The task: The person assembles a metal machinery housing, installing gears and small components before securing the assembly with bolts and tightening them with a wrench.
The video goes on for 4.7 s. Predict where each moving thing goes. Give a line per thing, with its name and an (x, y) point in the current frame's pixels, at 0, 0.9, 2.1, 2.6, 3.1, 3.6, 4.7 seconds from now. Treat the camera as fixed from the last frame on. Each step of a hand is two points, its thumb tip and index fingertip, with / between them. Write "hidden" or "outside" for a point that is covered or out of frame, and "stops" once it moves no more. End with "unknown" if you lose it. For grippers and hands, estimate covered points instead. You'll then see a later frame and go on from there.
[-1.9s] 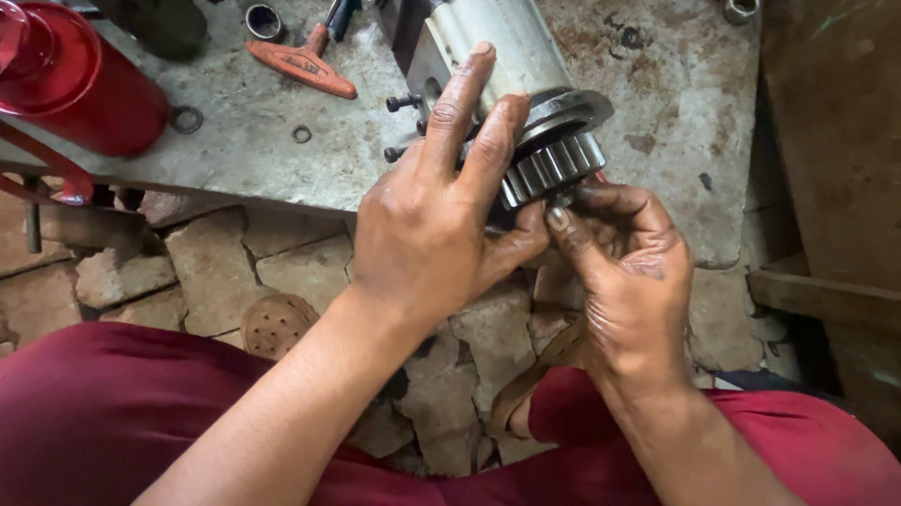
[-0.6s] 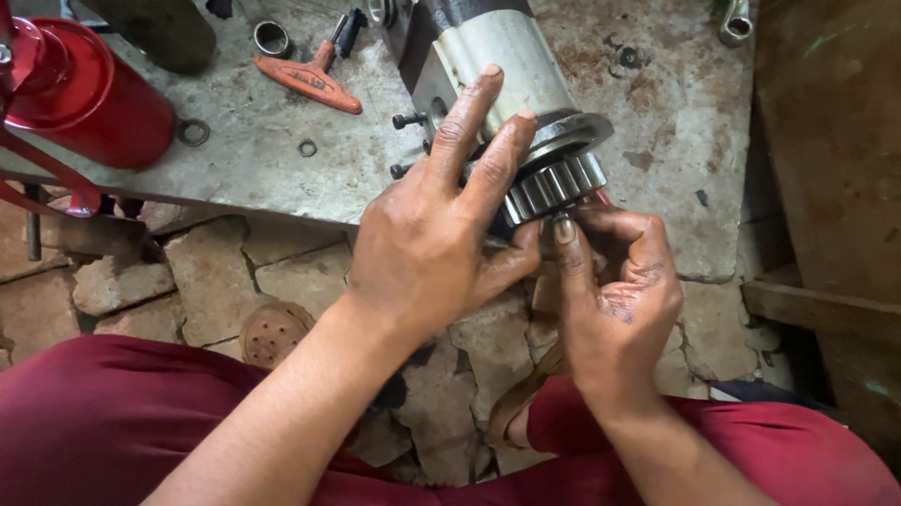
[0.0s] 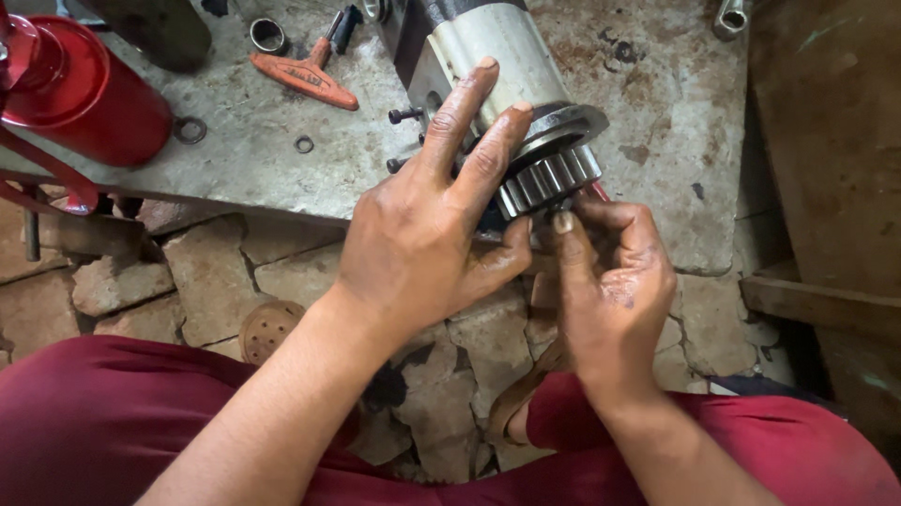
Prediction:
metal pump housing with gear: (479, 59) (479, 55) (475, 35) (477, 34) (474, 36) (476, 32) (486, 33)
right hand: (560, 223)/(577, 213) (545, 223)/(574, 214) (541, 229)/(574, 215) (542, 228)/(567, 214) (572, 207)/(531, 231) (581, 201)/(525, 233) (573, 209)/(520, 231)

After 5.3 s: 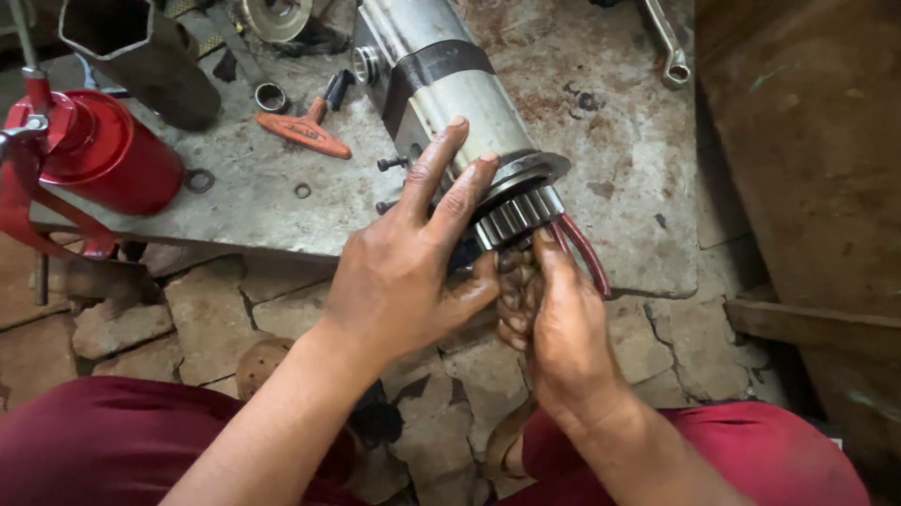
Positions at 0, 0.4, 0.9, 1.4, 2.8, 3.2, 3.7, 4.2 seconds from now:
right hand: (547, 238)/(495, 263) (543, 233)/(499, 253) (544, 236)/(503, 252) (531, 245)/(515, 240) (529, 242)/(511, 233) (540, 237)/(512, 248) (512, 250)/(537, 234) (515, 256)/(542, 233)

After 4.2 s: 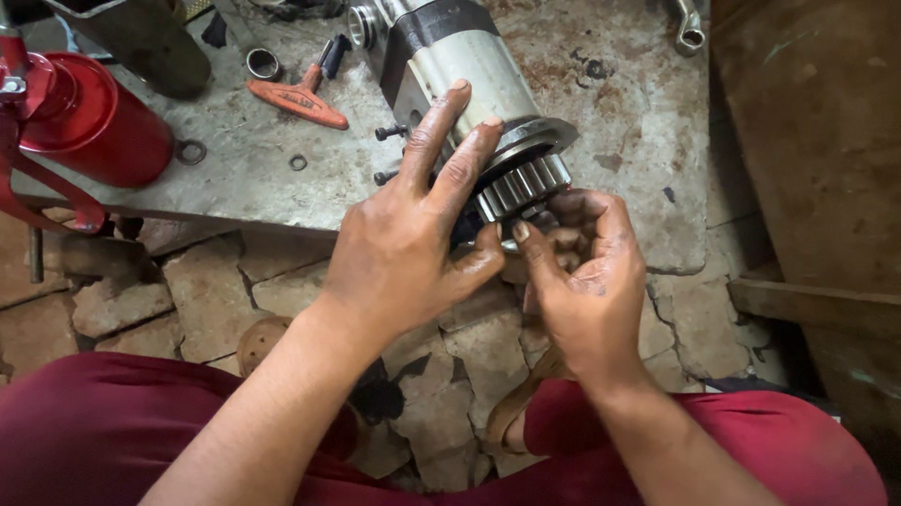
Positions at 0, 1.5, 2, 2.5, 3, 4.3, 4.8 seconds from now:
metal pump housing with gear: (456, 62) (490, 114) (489, 98) (484, 88) (471, 90) (461, 80) (464, 72)
left hand: (490, 240)/(493, 123) (486, 235)/(493, 129) (492, 236)/(493, 129) (502, 223)/(487, 127) (515, 213)/(471, 128) (520, 215)/(482, 122) (508, 218)/(478, 129)
right hand: (522, 230)/(551, 206) (524, 217)/(561, 218) (519, 222)/(557, 219) (525, 228)/(553, 210) (528, 230)/(547, 215) (533, 222)/(536, 216) (538, 213)/(516, 211)

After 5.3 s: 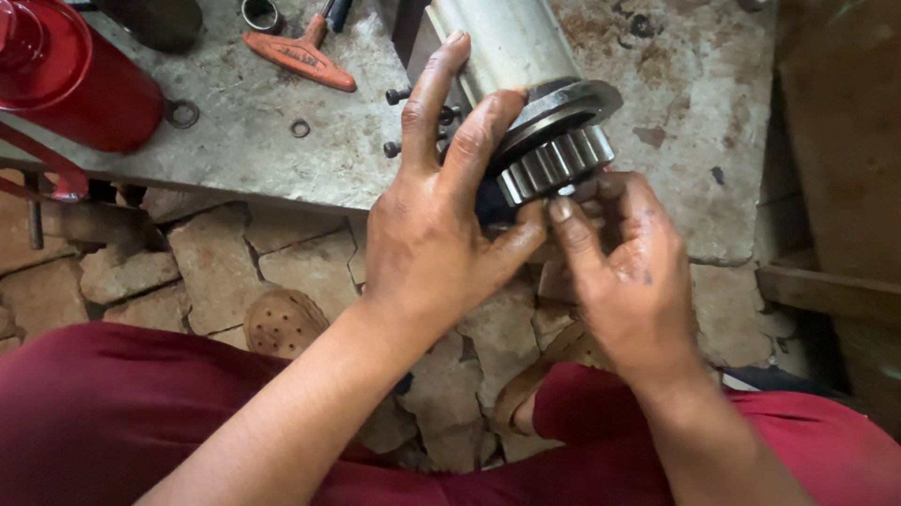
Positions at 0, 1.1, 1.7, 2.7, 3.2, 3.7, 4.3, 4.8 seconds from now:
small steel hex nut: (566, 190) (578, 189) (578, 181) (585, 181) (578, 185) (579, 184) (590, 193) (588, 191)
metal pump housing with gear: (500, 42) (531, 84) (539, 83) (541, 81) (504, 53) (501, 68) (546, 100) (538, 74)
left hand: (540, 210)/(508, 103) (516, 220)/(491, 127) (514, 218)/(494, 112) (521, 217)/(499, 115) (522, 214)/(502, 103) (526, 215)/(497, 112) (522, 226)/(497, 121) (518, 221)/(500, 120)
right hand: (563, 209)/(565, 199) (572, 209)/(592, 205) (569, 200)/(580, 183) (580, 190)/(568, 196) (565, 195)/(564, 192) (581, 198)/(544, 215) (581, 207)/(584, 190) (577, 208)/(589, 189)

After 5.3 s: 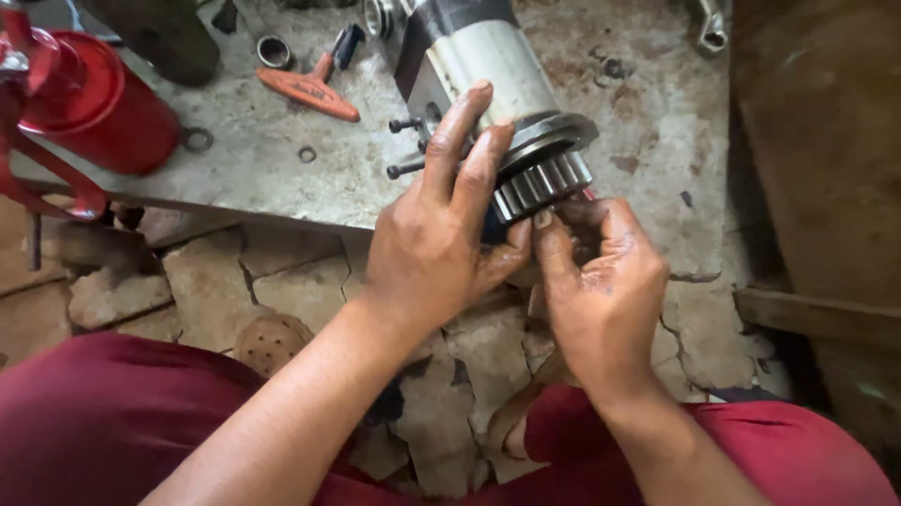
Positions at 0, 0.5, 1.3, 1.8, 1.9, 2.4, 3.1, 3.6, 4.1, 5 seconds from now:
silver offset ring wrench: (711, 17) (711, 17) outside (826, 225) (819, 201) (758, 225) (732, 153) (730, 161) (637, 219) (724, 160)
small steel hex nut: (549, 209) (533, 203) (533, 203) (533, 203) (533, 203) (533, 203) (532, 212) (521, 210) (527, 218) (542, 222)
metal pump housing with gear: (472, 67) (475, 35) (480, 47) (458, 42) (448, 43) (433, 51) (436, 59) (436, 54) (439, 61) (450, 66)
left hand: (526, 220)/(495, 126) (532, 216)/(491, 108) (463, 155)/(418, 101) (542, 273)/(463, 112) (541, 268)/(461, 114) (537, 247)/(457, 118) (526, 228)/(464, 129) (533, 242)/(461, 125) (523, 235)/(465, 131) (536, 228)/(476, 135)
right hand: (544, 222)/(556, 221) (699, 91)/(727, 77) outside outside outside outside outside/(900, 81) (790, 99)/(715, 136) (688, 185)/(647, 204) (797, 117)/(718, 157)

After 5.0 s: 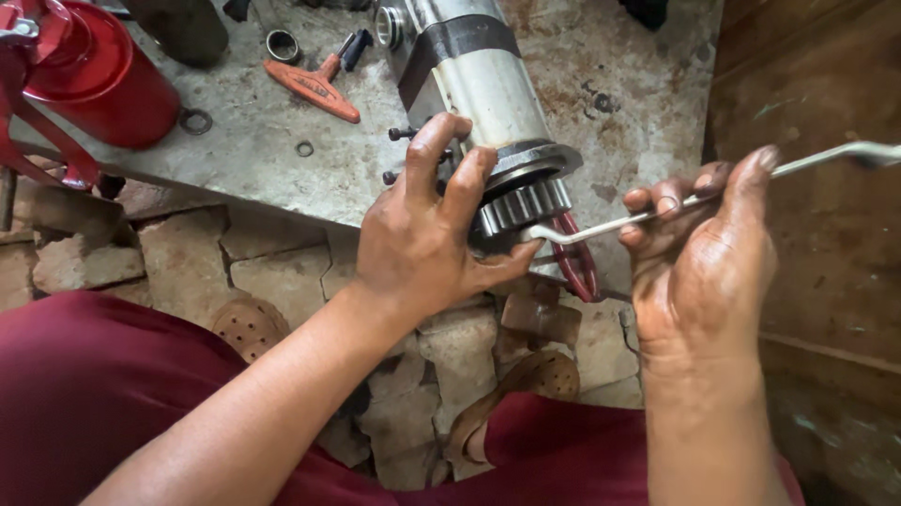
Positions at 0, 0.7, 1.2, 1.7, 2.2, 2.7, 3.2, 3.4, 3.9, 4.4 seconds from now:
silver offset ring wrench: (718, 194) (730, 200) (699, 204) (726, 207) (707, 188) hidden hidden hidden (759, 169) (824, 171)
small steel hex nut: (532, 233) (526, 225) (528, 227) (533, 224) hidden hidden hidden hidden hidden (624, 223)
metal pump housing with gear: (465, 73) (455, 63) (458, 62) (451, 52) (422, 43) (570, 117) (543, 78) (530, 79) (481, 82) (497, 88)
left hand: (529, 239)/(485, 143) (524, 238)/(477, 134) (537, 241)/(475, 134) (526, 246)/(479, 131) (533, 235)/(473, 124) (636, 256)/(638, 212) (607, 221)/(603, 175) (581, 209)/(583, 159) (584, 204)/(556, 135) (618, 226)/(556, 150)
right hand: (778, 161)/(705, 190) (780, 190)/(685, 218) (767, 165)/(699, 191) (810, 178)/(710, 199) (820, 155)/(754, 171) (847, 157)/(769, 166) (849, 138)/(777, 153) (848, 134)/(784, 150) (890, 139)/(818, 156) outside/(845, 185)

